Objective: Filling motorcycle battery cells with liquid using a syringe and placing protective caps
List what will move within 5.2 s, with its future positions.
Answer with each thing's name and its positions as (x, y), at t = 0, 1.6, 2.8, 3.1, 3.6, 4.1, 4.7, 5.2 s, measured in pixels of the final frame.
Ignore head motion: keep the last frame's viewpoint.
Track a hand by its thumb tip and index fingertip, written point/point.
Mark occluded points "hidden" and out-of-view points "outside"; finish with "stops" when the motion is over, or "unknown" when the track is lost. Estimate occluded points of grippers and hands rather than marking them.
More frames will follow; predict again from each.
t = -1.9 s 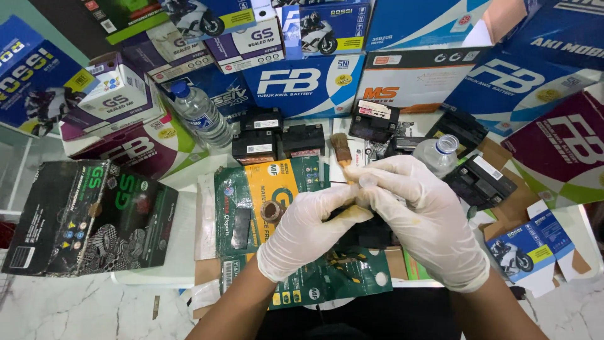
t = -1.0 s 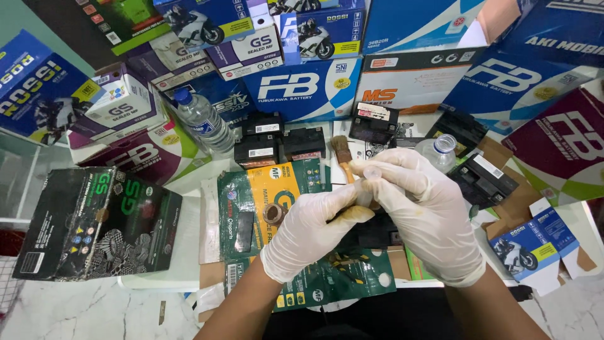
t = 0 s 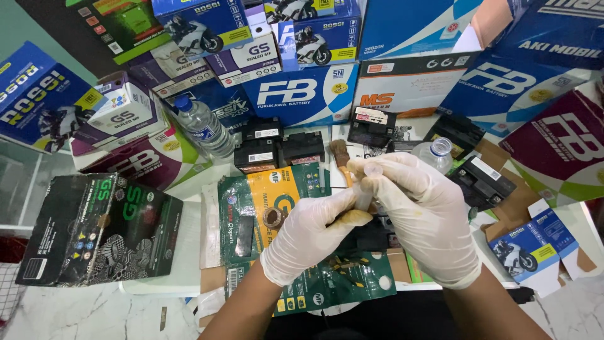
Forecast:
clear plastic syringe: (367, 187) (329, 298) (283, 279) (284, 275) (284, 273) (292, 285) (389, 195) (362, 191)
left hand: (363, 222)/(361, 206) (314, 285)/(349, 277) (262, 251)/(284, 261) (261, 249)/(283, 258) (262, 248)/(286, 259) (283, 270)/(305, 283) (301, 256)/(324, 250) (331, 219)/(336, 193)

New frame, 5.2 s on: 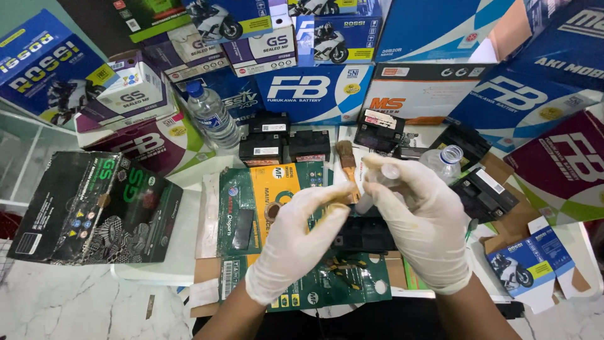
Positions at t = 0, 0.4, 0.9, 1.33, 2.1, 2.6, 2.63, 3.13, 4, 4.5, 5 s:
clear plastic syringe: (376, 188) (361, 187) (358, 189) (358, 187) (360, 185) (361, 187) (361, 186) (358, 188) (392, 196) (365, 269) (311, 284)
left hand: (342, 214)/(349, 189) (357, 216)/(359, 198) (356, 218)/(360, 203) (357, 219)/(360, 205) (361, 218)/(361, 207) (362, 219)/(363, 206) (362, 219)/(363, 206) (357, 219)/(361, 207) (343, 248)/(329, 194) (321, 288)/(340, 268) (280, 255)/(299, 252)
right hand: (372, 196)/(375, 165) (366, 190)/(348, 167) (364, 190)/(345, 175) (365, 189)/(346, 169) (364, 187)/(348, 167) (363, 184)/(350, 163) (362, 184)/(350, 164) (361, 186)/(350, 162) (396, 189)/(393, 166) (413, 286)/(403, 277) (332, 303)/(328, 277)

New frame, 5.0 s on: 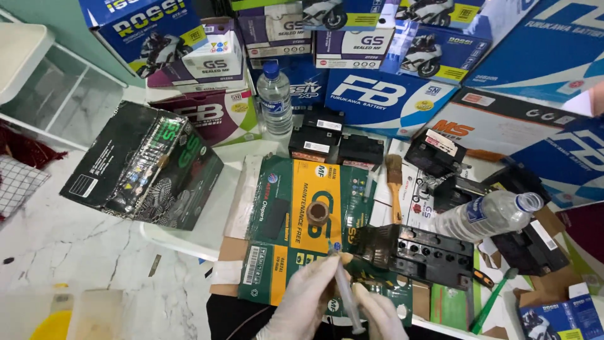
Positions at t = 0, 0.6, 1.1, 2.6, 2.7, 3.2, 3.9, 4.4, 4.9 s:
clear plastic syringe: (347, 296) (335, 279) (332, 271) (464, 294) (501, 283) (535, 245) (503, 234) (488, 227) (481, 224)
left hand: (332, 259)/(351, 261) (324, 246)/(341, 251) (321, 238)/(338, 248) (352, 301)/(374, 307) (358, 303)/(381, 302) (364, 255)/(382, 255) (472, 253)/(479, 222) (480, 253)/(483, 240) (467, 253)/(468, 239)
right hand: (357, 318)/(358, 291) (337, 313)/(329, 275) (332, 296)/(326, 267) (473, 313)/(487, 314) (521, 292)/(547, 267) (539, 251)/(575, 213) (499, 246)/(510, 214) (492, 237)/(488, 214) (489, 234)/(487, 211)

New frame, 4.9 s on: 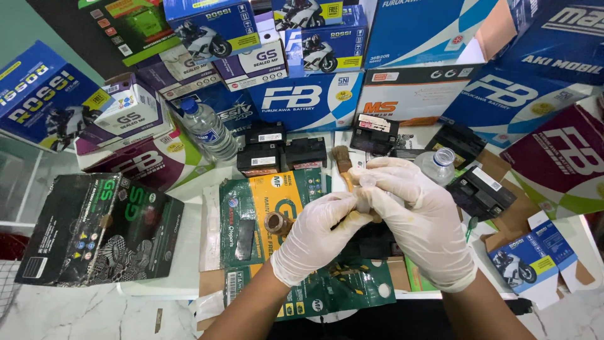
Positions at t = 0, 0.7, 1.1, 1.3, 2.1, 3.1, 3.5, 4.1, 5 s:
clear plastic syringe: (364, 193) (366, 194) (365, 193) (365, 192) (363, 194) (384, 246) (321, 287) (296, 290) (291, 274)
left hand: (366, 221)/(364, 209) (370, 225)/(373, 217) (367, 225)/(370, 214) (369, 225)/(368, 213) (366, 224)/(366, 211) (307, 310)/(317, 282) (280, 275)/(306, 259) (271, 262)/(287, 260) (267, 253)/(285, 254)
right hand: (365, 200)/(360, 180) (369, 193)/(360, 174) (370, 194)/(360, 172) (371, 193)/(360, 172) (363, 191)/(359, 171) (458, 251)/(450, 239) (349, 317)/(352, 285) (314, 324)/(297, 285) (298, 299)/(292, 276)

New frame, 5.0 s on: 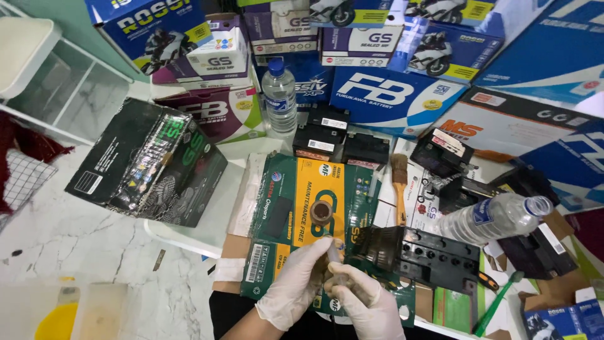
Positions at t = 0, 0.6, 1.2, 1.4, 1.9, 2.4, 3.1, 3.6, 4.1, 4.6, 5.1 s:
clear plastic syringe: (337, 267) (365, 294) (556, 226) (505, 223) (469, 226) (466, 223) (469, 224) (465, 215) (457, 213) (459, 214) (461, 221)
left hand: (323, 239)/(339, 246) (353, 288)/(369, 289) (438, 254)/(432, 213) (431, 252)/(442, 219) (430, 253)/(445, 231) (430, 251)/(444, 230) (428, 249)/(442, 227) (425, 248)/(439, 225) (418, 247)/(429, 225) (424, 252)/(436, 229) (429, 253)/(444, 230)
right hand: (336, 294)/(333, 268) (383, 331)/(377, 307) (581, 237)/(601, 224) (486, 220)/(508, 202) (458, 229)/(464, 210) (458, 228)/(462, 213) (461, 227)/(463, 210) (457, 219)/(460, 202) (449, 216)/(451, 200) (451, 225)/(456, 203) (450, 229)/(455, 208)

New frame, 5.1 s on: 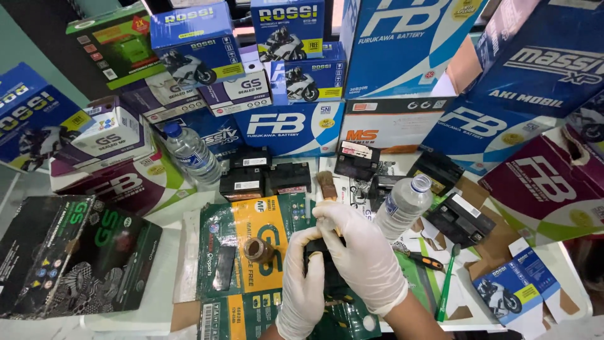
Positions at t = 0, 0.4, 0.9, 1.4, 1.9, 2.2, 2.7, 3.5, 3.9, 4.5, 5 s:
clear plastic syringe: (326, 222) (327, 225) (327, 225) (331, 222) (330, 221) (330, 222) (334, 219) (345, 211) (339, 208) (399, 220) (381, 234)
left hand: (317, 258)/(325, 233) (316, 258)/(325, 233) (317, 259)/(325, 233) (317, 258)/(326, 232) (316, 258)/(325, 233) (317, 258)/(326, 233) (317, 258)/(327, 233) (315, 257)/(325, 233) (315, 256)/(326, 231) (325, 262)/(311, 216) (312, 260)/(318, 228)
right hand: (320, 232)/(317, 213) (321, 233)/(318, 215) (322, 234)/(319, 215) (322, 231)/(321, 215) (322, 231)/(321, 215) (324, 231)/(320, 215) (326, 229)/(324, 211) (334, 219)/(332, 202) (355, 209)/(352, 194) (434, 195)/(417, 165) (398, 212)/(379, 182)

